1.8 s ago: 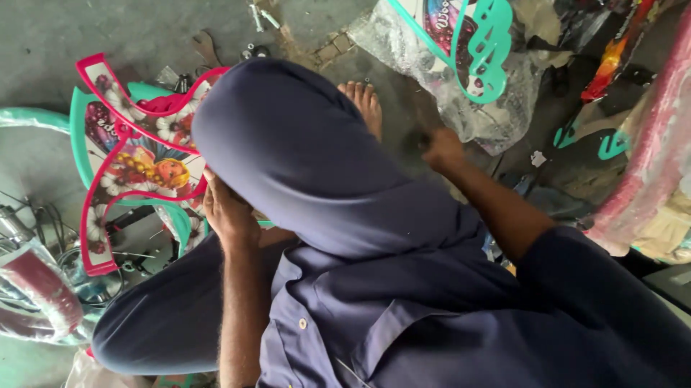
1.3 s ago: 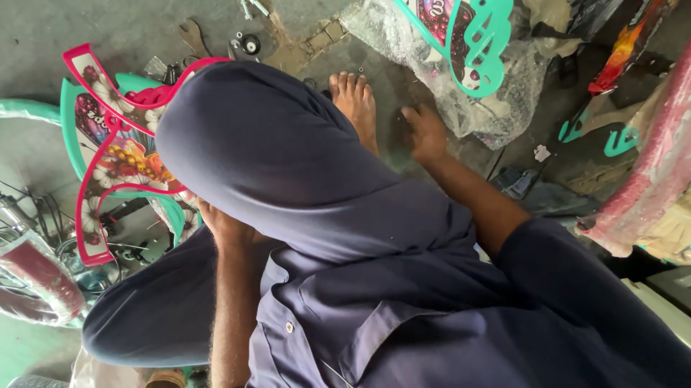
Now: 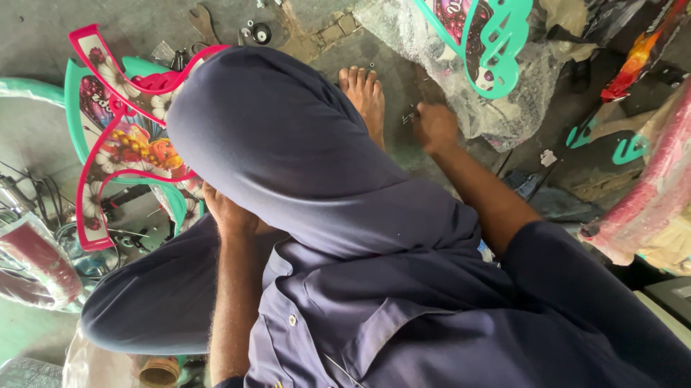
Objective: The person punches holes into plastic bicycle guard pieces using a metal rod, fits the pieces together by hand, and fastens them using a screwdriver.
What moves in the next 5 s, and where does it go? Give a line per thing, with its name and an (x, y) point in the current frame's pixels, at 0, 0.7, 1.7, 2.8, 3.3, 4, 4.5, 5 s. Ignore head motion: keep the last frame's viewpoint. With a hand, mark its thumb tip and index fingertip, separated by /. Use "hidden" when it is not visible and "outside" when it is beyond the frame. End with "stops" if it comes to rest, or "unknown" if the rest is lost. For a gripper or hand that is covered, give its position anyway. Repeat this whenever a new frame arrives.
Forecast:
left hand: (243, 174)/(244, 166) (223, 169)/(231, 162) (230, 166)/(239, 166) (251, 167)/(249, 154) (254, 168)/(252, 152) (259, 172)/(256, 154) (254, 173)/(252, 153) (267, 176)/(249, 155)
right hand: (413, 119)/(420, 115) (422, 124)/(419, 107) (405, 118)/(409, 112) (411, 106)/(418, 100) (389, 100)/(391, 92) (419, 100)/(418, 98) (423, 133)/(432, 122) (434, 110)/(451, 97)

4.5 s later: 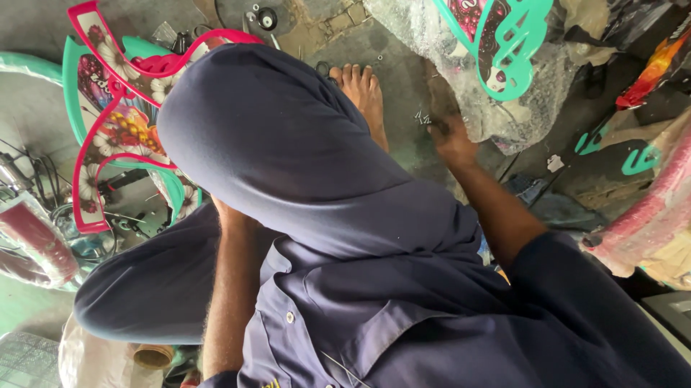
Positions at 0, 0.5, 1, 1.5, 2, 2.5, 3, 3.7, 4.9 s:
pink printed bicycle guard half: (162, 84) (162, 84) (162, 84) (162, 84) (162, 84) (162, 84) (162, 84) (247, 111) (152, 113)
pink printed bicycle guard half: (130, 131) (130, 131) (130, 131) (130, 131) (130, 131) (130, 131) (215, 138) (239, 141) (251, 210)
left hand: (257, 165)/(255, 145) (270, 169)/(253, 147) (267, 189)/(278, 169) (289, 350)/(281, 347) (325, 297)/(316, 295) (249, 285)/(235, 292) (211, 84)/(209, 98) (231, 68)/(205, 81) (207, 193)/(183, 186)
right hand: (429, 129)/(439, 118) (442, 105)/(460, 93) (417, 89)/(420, 75) (329, 187)/(326, 182) (333, 171)/(328, 161) (309, 102)/(298, 96) (304, 36)/(303, 28) (292, 79)/(299, 69) (246, 30)/(257, 21)

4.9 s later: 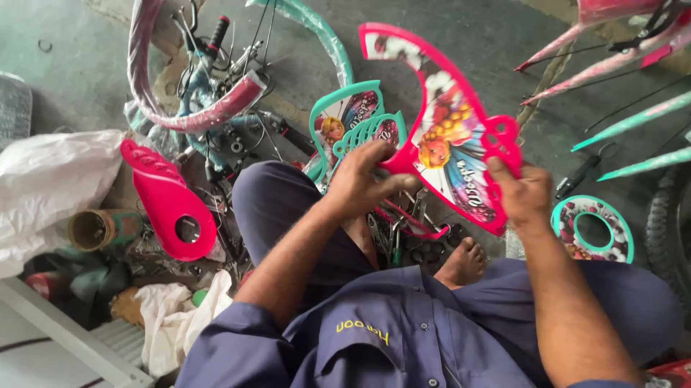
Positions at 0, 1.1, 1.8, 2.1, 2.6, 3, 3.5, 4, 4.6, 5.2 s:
pink printed bicycle guard half: (448, 129) (477, 202) (417, 186) (408, 189) (415, 184) (411, 183) (416, 118) (422, 103) (428, 79) (421, 81)
pink printed bicycle guard half: (408, 213) (363, 206) (376, 204) (378, 200) (378, 197) (378, 200) (380, 92) (367, 97) (371, 98) (372, 95)
left hand: (409, 179)/(395, 156) (375, 154)/(377, 166) (407, 205)/(393, 167) (413, 202)/(394, 161) (409, 199)/(390, 174) (407, 205)/(405, 185) (405, 100)/(382, 96) (353, 59)/(335, 66) (387, 71)/(378, 82) (400, 93)/(382, 92)
right hand: (491, 163)/(489, 164) (496, 179)/(507, 192) (418, 185)/(435, 140) (410, 179)/(411, 142) (410, 179)/(413, 144) (405, 183)/(406, 144) (474, 135)/(480, 128) (473, 190)/(472, 186) (477, 187)/(478, 176) (480, 177)/(482, 178)

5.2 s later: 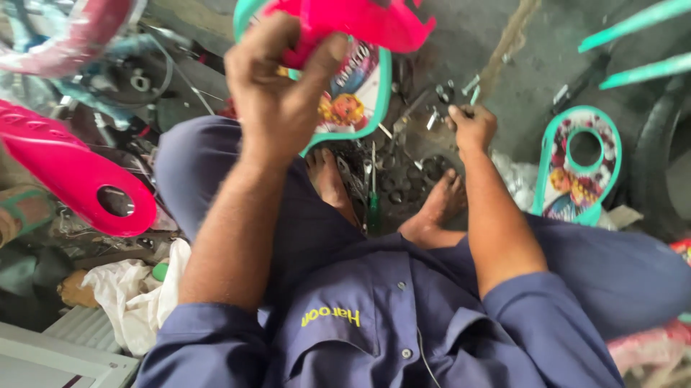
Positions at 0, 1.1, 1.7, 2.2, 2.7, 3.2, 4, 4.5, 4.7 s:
pink printed bicycle guard half: (373, 24) (299, 42) (297, 41) (349, 77) (340, 101) (338, 62) (329, 56) (323, 64) (319, 61)
pink printed bicycle guard half: (302, 38) (273, 70) (273, 66) (290, 75) (291, 73) (293, 71) (281, 62) (276, 69) (276, 67)
long green-handled screwdriver: (374, 185) (374, 185) (374, 185) (374, 185) (374, 185) (381, 204) (540, 184) (508, 186) (504, 177)
left hand: (342, 42)/(314, 42) (345, 106)/(324, 105) (348, 109)/(331, 102) (355, 100)/(343, 90) (361, 96)/(347, 86) (357, 100)/(330, 105) (352, 96)/(327, 107) (345, 104)/(333, 100) (346, 103)/(327, 107)
right hand: (450, 107)/(452, 109) (349, 101)/(342, 88) (349, 92)/(355, 81) (360, 102)/(360, 97) (363, 106)/(381, 97) (376, 249)/(373, 230) (582, 249)/(591, 211) (550, 245)/(553, 225) (556, 240)/(556, 213)

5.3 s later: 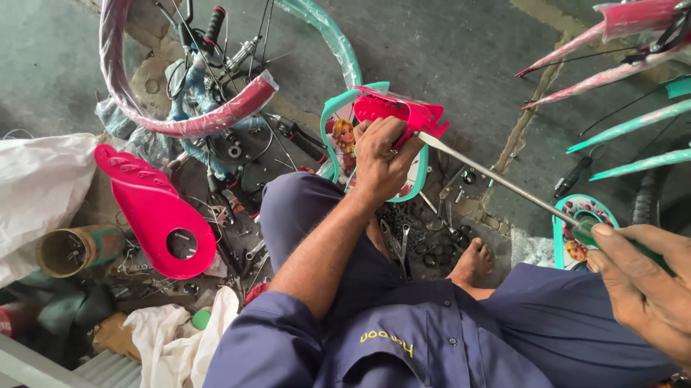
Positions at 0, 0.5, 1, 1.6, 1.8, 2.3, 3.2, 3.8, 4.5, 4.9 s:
pink printed bicycle guard half: (410, 107) (409, 102) (416, 90) (417, 81) (418, 81) (421, 83) (422, 84) (421, 74) (431, 68) (415, 66)
pink printed bicycle guard half: (378, 109) (377, 106) (386, 100) (392, 95) (393, 93) (395, 94) (394, 97) (402, 108) (400, 99) (392, 92)
long green-handled screwdriver: (545, 207) (531, 219) (547, 215) (540, 223) (545, 232) (546, 222) (546, 232) (554, 220) (545, 212) (525, 205)
left hand: (423, 139)/(415, 134) (424, 137)/(412, 137) (431, 136)/(419, 135) (436, 138)/(425, 135) (435, 139)/(421, 138) (438, 140)/(429, 137) (440, 143)/(428, 143) (432, 144)/(416, 141) (427, 135)/(422, 125) (400, 117)/(388, 109)
right hand: (593, 252)/(597, 224) (593, 253)/(573, 231) (586, 273)/(596, 242) (579, 286)/(590, 251) (581, 267)/(569, 252) (584, 282)/(608, 263) (582, 304)/(602, 272) (564, 273)/(579, 252) (558, 269)/(572, 250) (532, 264)/(545, 233)

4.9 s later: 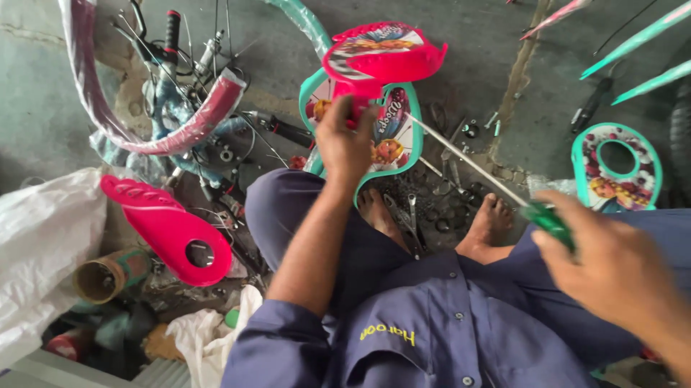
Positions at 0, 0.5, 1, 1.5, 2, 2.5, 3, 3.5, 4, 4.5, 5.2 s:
pink printed bicycle guard half: (380, 52) (387, 107) (359, 172) (298, 191) (340, 75) (421, 89) (409, 104) (394, 115) (386, 91) (377, 53) (322, 71)
pink printed bicycle guard half: (362, 84) (352, 95) (321, 108) (288, 230) (353, 144) (364, 80) (345, 96) (384, 173) (345, 86) (322, 58) (293, 104)
long green-handled screwdriver: (502, 189) (413, 204) stops
left hand: (376, 108)/(362, 102) (283, 126)/(288, 122) (150, 276)/(143, 254) (78, 360)/(104, 356) (152, 181)/(132, 173) (425, 154)/(432, 108) (414, 153)/(406, 115) (412, 158)/(404, 137) (363, 74)/(346, 78) (374, 96)/(359, 98) (357, 127)/(347, 118)
right hand: (539, 238)/(549, 203) (440, 183)/(454, 164) (502, 79)/(501, 66) (424, 210)/(404, 198) (519, 150)/(531, 141) (418, 158)/(447, 104) (428, 131)/(423, 109) (414, 131)/(404, 111) (481, 103)/(486, 90) (481, 160)/(482, 153) (433, 128)/(432, 119)

